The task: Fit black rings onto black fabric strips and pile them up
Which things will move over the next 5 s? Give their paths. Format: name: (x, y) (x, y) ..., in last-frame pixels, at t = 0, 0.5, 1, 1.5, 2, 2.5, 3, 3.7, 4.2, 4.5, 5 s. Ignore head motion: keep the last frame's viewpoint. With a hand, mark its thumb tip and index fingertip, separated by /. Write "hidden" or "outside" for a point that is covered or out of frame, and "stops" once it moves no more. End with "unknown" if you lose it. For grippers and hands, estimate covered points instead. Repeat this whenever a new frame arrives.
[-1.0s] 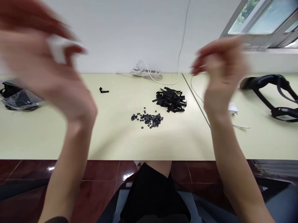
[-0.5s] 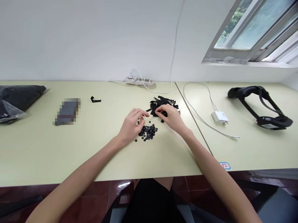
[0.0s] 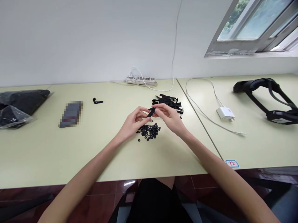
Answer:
black fabric strip: (151, 113) (144, 112) (146, 111) (151, 110) (150, 116) (153, 120) (154, 127) (150, 117) (154, 116) (153, 116) (154, 114)
left hand: (152, 117)/(150, 113) (146, 113)/(147, 110) (149, 115)/(147, 111) (152, 118)/(151, 113) (150, 117)/(149, 107) (152, 119)/(153, 117) (154, 124)/(154, 121) (151, 116)/(149, 118) stops
right hand: (154, 111)/(152, 110) (153, 120)/(152, 123) (150, 116)/(151, 116) (151, 117)/(153, 117) (155, 114)/(152, 114) (158, 122)/(152, 125) (157, 122)/(154, 125) (151, 119)/(153, 118) (154, 118)/(155, 122) (154, 118)/(154, 118) (152, 116)/(155, 117)

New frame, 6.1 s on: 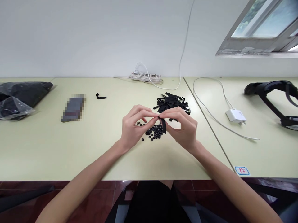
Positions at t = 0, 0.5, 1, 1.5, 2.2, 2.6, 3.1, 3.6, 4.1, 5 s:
black fabric strip: (162, 123) (164, 124) (157, 119) (148, 110) (148, 111) (148, 111) (143, 108) (150, 112) (152, 113) (152, 114)
left hand: (157, 118)/(159, 117) (161, 118)/(158, 119) (160, 116)/(157, 121) (150, 108)/(147, 113) (150, 109)/(147, 112) (149, 108)/(146, 111) (145, 105)/(143, 109) (150, 111)/(148, 113) (151, 112)/(151, 114) (152, 113)/(153, 116)
right hand: (163, 118)/(160, 119) (165, 118)/(162, 121) (162, 118)/(158, 121) (157, 124)/(155, 126) (157, 125)/(156, 127) (154, 122)/(152, 125) (145, 119)/(146, 122) (154, 112)/(153, 112) (152, 113)/(153, 111) (152, 114)/(155, 117)

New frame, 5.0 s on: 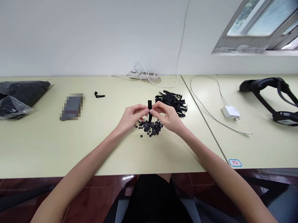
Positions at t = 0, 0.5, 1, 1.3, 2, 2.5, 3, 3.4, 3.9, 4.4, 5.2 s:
black fabric strip: (150, 110) (145, 107) (114, 94) (106, 93) (98, 97) (99, 99) stops
black fabric strip: hidden hidden hidden hidden hidden hidden hidden hidden hidden (169, 104) (154, 111)
left hand: (150, 110)/(151, 113) (144, 105)/(143, 107) (114, 95)/(112, 93) (109, 94)/(105, 91) (111, 96)/(106, 98) (129, 102)/(133, 99) (137, 108)/(141, 107) (138, 110)/(144, 110) (140, 113)/(146, 113) (142, 113)/(147, 113) (148, 110)/(149, 109)
right hand: (150, 111)/(153, 114) (151, 110)/(151, 112) (148, 117)/(141, 118) (149, 117)/(143, 119) (154, 108)/(152, 110) (168, 104)/(163, 104) (167, 109)/(166, 110) (166, 105)/(165, 107) (170, 108)/(170, 110) (169, 103)/(168, 106) (156, 107)/(156, 110)

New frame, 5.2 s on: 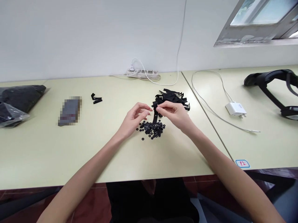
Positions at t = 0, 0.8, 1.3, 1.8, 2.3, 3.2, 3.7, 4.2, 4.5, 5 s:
black fabric strip: (155, 113) (152, 114) (148, 118) (145, 115) (146, 115) (151, 107) (154, 109) stops
left hand: (149, 112)/(149, 110) (155, 120)/(144, 117) (150, 114)/(142, 114) (148, 113)/(141, 114) (150, 115)/(145, 115) (152, 116)/(153, 107) (154, 118)/(157, 108) stops
right hand: (157, 108)/(157, 111) (153, 112)/(152, 114) (157, 106)/(156, 103) (154, 112)/(155, 111) (149, 124)/(143, 120) (152, 115)/(153, 111) (154, 113)/(156, 112) (152, 113)/(153, 114) stops

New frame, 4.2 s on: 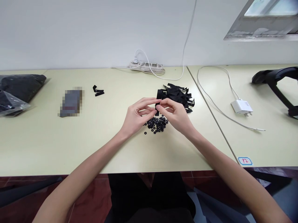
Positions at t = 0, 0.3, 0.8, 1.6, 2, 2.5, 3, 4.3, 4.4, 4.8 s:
black fabric strip: (158, 102) (159, 103) (159, 102) (159, 111) (155, 112) (155, 112) (158, 114) (160, 108) stops
left hand: (158, 111)/(161, 102) (158, 112)/(163, 103) (158, 112)/(163, 103) (155, 108)/(157, 107) (151, 108)/(154, 108) (151, 107)/(153, 108) (153, 110)/(157, 110) (157, 108)/(156, 111) (158, 109)/(157, 112) (158, 111)/(156, 112)
right hand: (156, 106)/(157, 107) (157, 106)/(157, 109) (157, 107)/(158, 108) (161, 106)/(160, 111) (159, 110)/(157, 111) (167, 117)/(165, 120) (162, 106)/(163, 110) (159, 107)/(163, 104) (160, 108)/(163, 105) (159, 109)/(162, 109)

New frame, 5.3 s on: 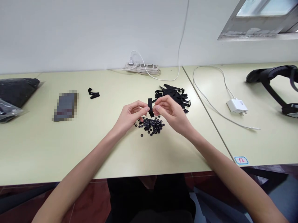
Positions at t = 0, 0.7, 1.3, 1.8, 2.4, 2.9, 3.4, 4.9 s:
black fabric strip: (150, 107) (152, 112) (148, 112) (137, 99) (85, 89) (85, 91) (84, 93) (84, 93)
left hand: (152, 109)/(149, 111) (151, 107)/(151, 113) (149, 108)/(150, 107) (136, 102)/(136, 99) (87, 89)/(84, 85) unknown
right hand: (155, 107)/(156, 107) (154, 110)/(152, 112) (154, 111)/(150, 112) (158, 108)/(152, 108) (163, 108)/(159, 110) (158, 117)/(157, 119) (159, 113)/(159, 117) (158, 108)/(161, 112)

